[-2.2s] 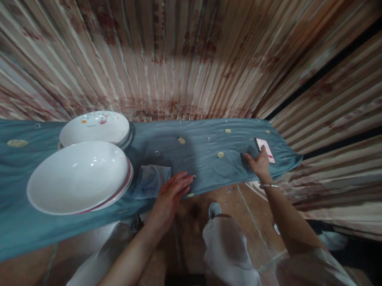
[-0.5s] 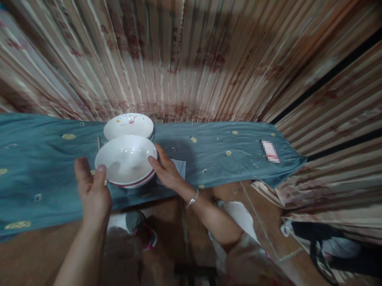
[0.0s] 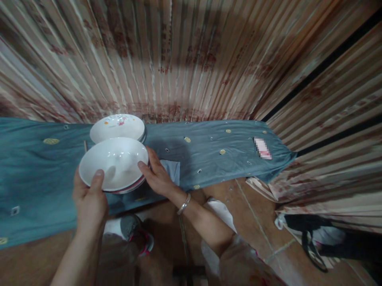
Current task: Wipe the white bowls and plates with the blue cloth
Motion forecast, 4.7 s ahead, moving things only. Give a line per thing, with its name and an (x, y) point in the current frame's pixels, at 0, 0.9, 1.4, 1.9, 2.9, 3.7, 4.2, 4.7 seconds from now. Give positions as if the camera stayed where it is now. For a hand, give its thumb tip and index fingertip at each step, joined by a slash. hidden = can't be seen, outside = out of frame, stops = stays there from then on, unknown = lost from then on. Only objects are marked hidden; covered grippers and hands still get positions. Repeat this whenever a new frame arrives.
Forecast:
white bowl with blue flower pattern: (114, 164) (152, 155) (177, 154) (179, 158) (192, 158) stops
blue cloth: (171, 171) (171, 171) (194, 161) (211, 154) (187, 165) (185, 152) (191, 146) (193, 153)
left hand: (106, 167)/(94, 160) (136, 168)/(113, 150) (165, 163)/(148, 147) (170, 161)/(158, 150) (189, 167)/(175, 154) stops
right hand: (137, 163)/(142, 146) (197, 152)/(180, 142) (168, 179)/(158, 173) (216, 148)/(211, 152) (190, 169)/(183, 166) (185, 159)/(181, 148) (192, 152)/(189, 143) (195, 162)/(189, 155)

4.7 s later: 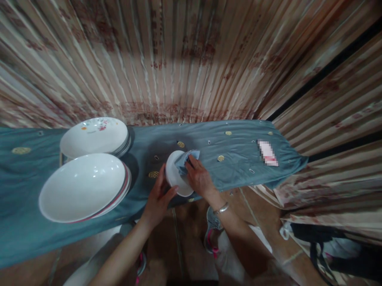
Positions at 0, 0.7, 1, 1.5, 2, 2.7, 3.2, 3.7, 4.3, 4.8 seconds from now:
blue cloth: (186, 161) (179, 188) (173, 180) (173, 166) (178, 157) (178, 158) (164, 174) (179, 192) (181, 171) (174, 164)
left hand: (179, 184)/(164, 164) (174, 181)/(163, 164) (172, 180)/(161, 165) (175, 183)/(164, 165) (176, 183)/(164, 164) (176, 183)/(164, 164) (177, 184)/(166, 165) (170, 178)/(163, 166) stops
right hand: (188, 172)/(182, 163) (180, 189)/(172, 189) (175, 188)/(164, 178) (173, 178)/(171, 159) (182, 167)/(179, 149) (177, 170)/(178, 153) (172, 180)/(162, 176) (180, 187)/(177, 192) (183, 175)/(180, 180) (177, 172)/(170, 164)

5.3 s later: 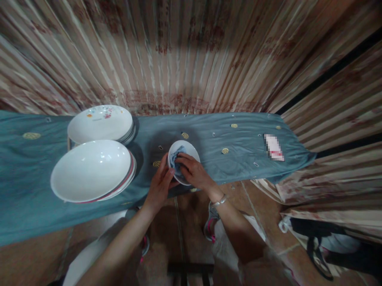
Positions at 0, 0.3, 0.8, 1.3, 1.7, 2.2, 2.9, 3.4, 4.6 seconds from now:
blue cloth: (176, 159) (177, 165) (177, 164) (181, 152) (188, 150) (191, 160) (184, 178) (178, 161) (185, 177)
right hand: (182, 167)/(173, 163) (184, 170)/(176, 169) (180, 171)/(173, 170) (183, 164)/(177, 149) (191, 163)/(184, 150) (195, 167)/(191, 167) (186, 174)/(175, 175) (182, 173)/(171, 161) (184, 174)/(176, 176)

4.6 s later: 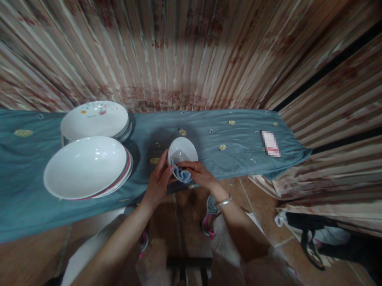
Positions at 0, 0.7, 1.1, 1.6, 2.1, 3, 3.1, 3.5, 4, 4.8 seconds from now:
white bowl with blue flower pattern: (183, 158) (184, 155) (188, 155) (183, 165) (175, 154) (170, 154) (170, 154) (167, 155) (167, 158) (173, 152)
blue cloth: (182, 174) (180, 159) (209, 153) (204, 146) (201, 127) (177, 132) (180, 134) (174, 135) (169, 144) (191, 142)
left hand: (174, 164)/(167, 151) (168, 161)/(169, 150) (168, 162)/(163, 150) (166, 157)/(168, 159) (164, 153)/(164, 154) (164, 155)/(168, 156) (164, 155)/(167, 157) (161, 156)/(165, 157) (163, 157)/(163, 158) (162, 160)/(161, 154)
right hand: (181, 171)/(173, 172) (171, 172)/(172, 166) (193, 155)/(195, 155) (194, 153)/(194, 152) (209, 126)/(201, 126) (180, 140)/(177, 128) (184, 138)/(179, 129) (177, 146)/(174, 130) (172, 152)/(168, 134) (191, 141)/(188, 136)

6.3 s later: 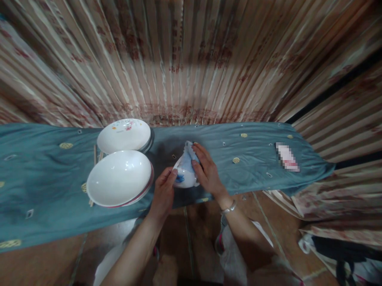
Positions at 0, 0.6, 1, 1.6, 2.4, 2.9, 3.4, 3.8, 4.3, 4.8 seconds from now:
white bowl with blue flower pattern: (186, 171) (191, 168) (197, 166) (192, 171) (191, 170) (191, 163) (186, 159) (184, 161) (192, 163) (193, 169)
blue cloth: (190, 154) (206, 158) (208, 152) (200, 150) (201, 154) (209, 159) (198, 164) (189, 166) (189, 163) (193, 156)
left hand: (180, 169)/(181, 172) (179, 168)/(182, 170) (187, 172)/(188, 168) (186, 171)/(188, 170) (184, 169)/(187, 171) (179, 159)/(186, 157) (175, 157)/(183, 148) (176, 160)/(184, 153) (178, 161)/(188, 158) (183, 162)/(191, 161)
right hand: (194, 162)/(189, 147) (208, 156)/(200, 151) (211, 151)/(205, 145) (203, 156)/(197, 145) (204, 155)/(199, 147) (211, 159)/(207, 149) (196, 175)/(203, 157) (189, 181)/(186, 163) (187, 177)/(185, 158) (195, 164)/(195, 146)

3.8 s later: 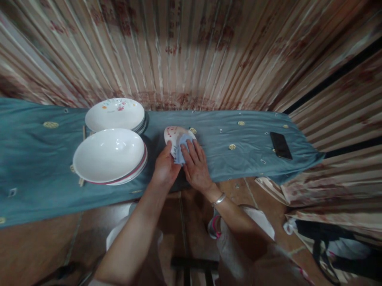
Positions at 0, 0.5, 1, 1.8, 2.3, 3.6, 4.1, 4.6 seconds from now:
white bowl with blue flower pattern: (178, 143) (187, 144) (188, 150) (194, 148) (186, 145) (184, 141) (188, 145) (192, 150)
blue cloth: (184, 148) (183, 144) (188, 137) (212, 135) (206, 145) (179, 149) (185, 140) (194, 137)
left hand: (171, 142)/(179, 135) (173, 142)/(183, 139) (177, 142)/(186, 143) (179, 144)/(185, 145) (169, 142)/(180, 134) (170, 141)/(179, 139) unknown
right hand: (184, 163)/(180, 145) (181, 158)/(180, 139) (190, 144)/(190, 127) (212, 138)/(201, 134) (204, 152)/(206, 137) (182, 167)/(176, 150) (182, 153)/(183, 134) (195, 141)/(195, 126)

